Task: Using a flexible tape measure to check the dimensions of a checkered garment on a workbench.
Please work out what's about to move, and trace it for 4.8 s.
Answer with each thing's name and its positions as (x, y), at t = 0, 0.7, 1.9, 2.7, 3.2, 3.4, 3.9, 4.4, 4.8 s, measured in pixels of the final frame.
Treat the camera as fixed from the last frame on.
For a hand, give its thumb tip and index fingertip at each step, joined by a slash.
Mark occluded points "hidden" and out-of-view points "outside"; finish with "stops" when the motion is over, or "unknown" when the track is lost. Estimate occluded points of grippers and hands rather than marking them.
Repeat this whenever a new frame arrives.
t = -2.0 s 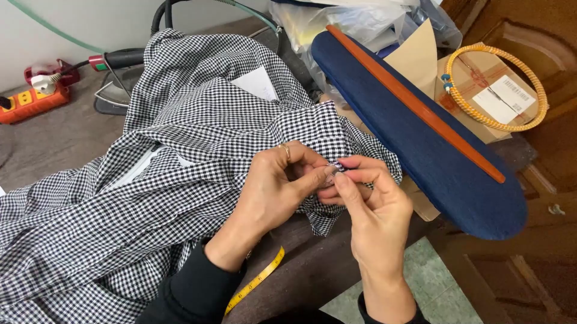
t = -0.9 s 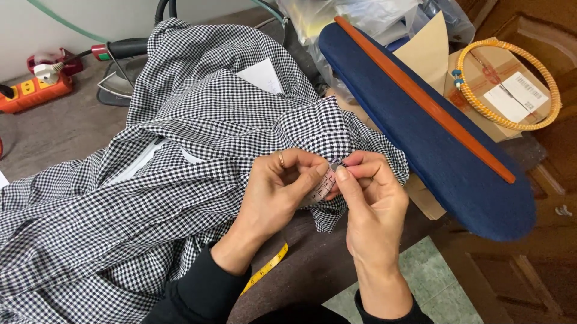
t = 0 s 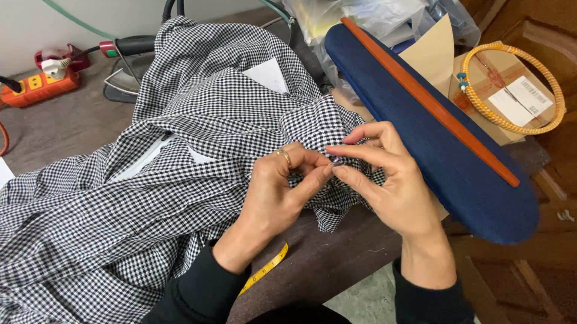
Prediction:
yellow and pale pink tape measure: (268, 267) (268, 265) (323, 176) (274, 195) (251, 197) (238, 213) (243, 218) (246, 208) (244, 199)
large black-and-white checkered garment: (176, 176) (175, 178) (170, 192) (174, 204) (183, 195) (168, 196) (168, 216) (170, 216) (169, 211)
left hand: (330, 169)/(330, 169) (329, 169)/(325, 171) (284, 175)/(281, 172) (219, 209)/(235, 218) (179, 210)/(175, 208) (142, 251)/(137, 242) (125, 264)/(143, 253) (149, 281)/(131, 282) (130, 275)/(122, 273)
right hand: (338, 170)/(330, 147) (335, 178)/(327, 159) (395, 114)/(392, 105) (400, 104)/(399, 99) (410, 105)/(408, 100) (434, 100)/(428, 95) (380, 114)/(379, 113) (374, 119)/(372, 116) (372, 121)/(371, 117)

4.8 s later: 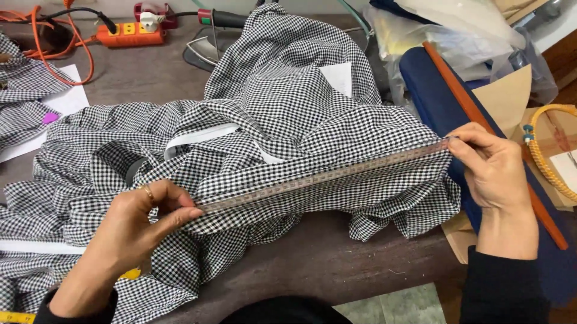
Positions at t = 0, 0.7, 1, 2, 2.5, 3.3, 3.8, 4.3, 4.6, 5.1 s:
yellow and pale pink tape measure: (311, 180) (305, 187) (307, 187) (285, 176) (277, 173) (275, 173) (237, 180) (209, 175) (124, 194) (132, 198)
large black-and-white checkered garment: (243, 171) (236, 177) (238, 177) (225, 174) (209, 173) (223, 165) (184, 176) (148, 214) (117, 229) (109, 201)
left hand: (198, 217)/(191, 213) (186, 231)/(183, 228) (193, 239)/(190, 236) (136, 225)/(127, 230) (142, 216)/(124, 223) (148, 209)/(146, 210) (156, 200)/(151, 207) (138, 200)/(138, 197) (117, 200)/(119, 195) (124, 246)/(107, 230)
right hand: (449, 143)/(448, 139) (457, 141)/(455, 140) (451, 128)/(448, 126) (459, 120)/(453, 120) unknown

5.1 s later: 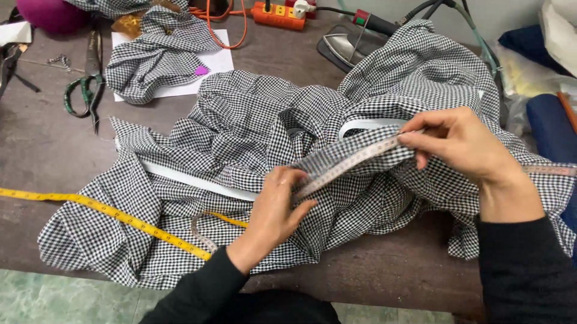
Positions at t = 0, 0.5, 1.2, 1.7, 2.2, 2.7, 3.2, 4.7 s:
yellow and pale pink tape measure: (347, 165) (340, 162) (351, 151) (296, 133) (310, 140) (327, 145) (331, 142) (332, 149)
large black-and-white checkered garment: (325, 162) (317, 160) (308, 158) (315, 162) (307, 163) (305, 160) (301, 158) (301, 165)
left hand: (318, 203)/(305, 186) (264, 202)/(278, 177) (296, 223)/(305, 209) (198, 133)/(209, 120) (233, 160)/(223, 163) (247, 153)/(254, 145) (239, 138)/(244, 152) (215, 158)/(208, 160)
right hand: (401, 143)/(395, 143) (426, 133)/(423, 133) (441, 134)/(436, 133) (426, 135)/(424, 137) (428, 141)/(424, 140) (437, 149)/(434, 146) (436, 148)/(434, 145) (459, 147)/(457, 145)

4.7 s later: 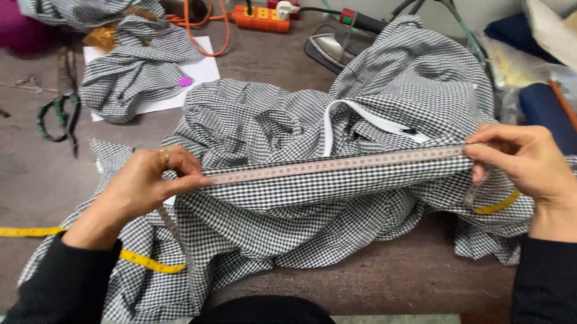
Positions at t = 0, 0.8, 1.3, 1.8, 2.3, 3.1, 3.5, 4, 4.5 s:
yellow and pale pink tape measure: (334, 165) (339, 163) (332, 166) (335, 163) (319, 168) (337, 158) (340, 163) (312, 135) (322, 145)
large black-and-white checkered garment: (302, 184) (307, 184) (305, 181) (302, 181) (285, 166) (289, 179) (291, 175) stops
left hand: (207, 185)/(200, 187) (209, 183)/(191, 182) (210, 184)/(213, 182) (229, 179)/(222, 183) (231, 186)/(227, 188) (238, 221)/(234, 235) (242, 244)/(245, 229) (156, 156)/(150, 158) (197, 172)/(211, 177)
right hand: (466, 153)/(463, 150) (470, 148)/(470, 142) (463, 155)/(461, 152) (440, 131)/(437, 127) (235, 189)/(228, 181) (391, 128)/(384, 126) (391, 128)/(385, 125) (429, 106)/(426, 110) (400, 124)/(395, 125)

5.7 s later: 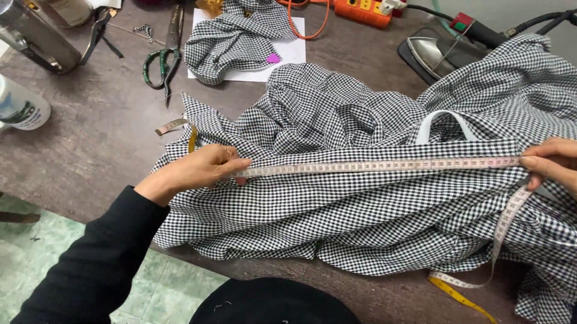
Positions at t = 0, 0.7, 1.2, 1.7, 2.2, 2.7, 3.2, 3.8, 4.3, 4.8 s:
yellow and pale pink tape measure: (397, 166) (394, 164) (398, 165) (400, 162) (401, 162) (396, 160) (395, 158) (384, 145) (332, 124) (310, 108)
large black-and-white checkered garment: (374, 184) (375, 182) (373, 179) (371, 177) (372, 179) (374, 178) (378, 175) (379, 172) (339, 158) (294, 136)
left hand: (250, 162)/(233, 183) (227, 155)/(229, 152) (227, 146)/(240, 150) (239, 157)/(233, 152) (242, 155)/(232, 156) (239, 154)/(229, 150) (229, 153)/(232, 151) (215, 141)/(214, 141) (228, 125)/(223, 131) (212, 125)/(213, 123)
right hand: (525, 162)/(522, 158) (544, 164)/(539, 155) (554, 169)/(548, 163) (552, 170)/(548, 160) (550, 169)/(544, 165) (552, 174)/(545, 171) (556, 169)/(546, 165) (543, 148)/(535, 146) (414, 110)/(417, 91) (221, 128)/(219, 128)

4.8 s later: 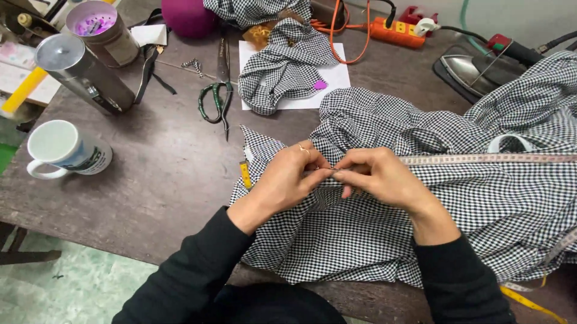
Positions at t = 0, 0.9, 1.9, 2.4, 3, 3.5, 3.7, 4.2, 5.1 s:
yellow and pale pink tape measure: (442, 159) (346, 212) (342, 200) (347, 199) (335, 183) (337, 181) (337, 180) (336, 175) (332, 172)
large black-and-white checkered garment: (424, 184) (403, 198) (398, 201) (400, 202) (396, 198) (391, 195) (391, 194) (384, 194) (377, 196)
left hand: (327, 175)/(324, 172) (286, 225)/(269, 238) (272, 184)/(276, 188) (293, 221)/(286, 208) (251, 190)/(245, 190) (245, 182)/(246, 184) (242, 179)/(244, 182) (228, 173)/(224, 173) (232, 171)/(227, 161)
right hand: (337, 178)/(332, 177) (383, 200)/(380, 204) (395, 193)/(390, 195) (395, 193)/(391, 198) (405, 189)/(399, 190) (419, 188)/(411, 184) (420, 186)/(413, 182) (437, 185)/(430, 180) (432, 181)/(425, 176)

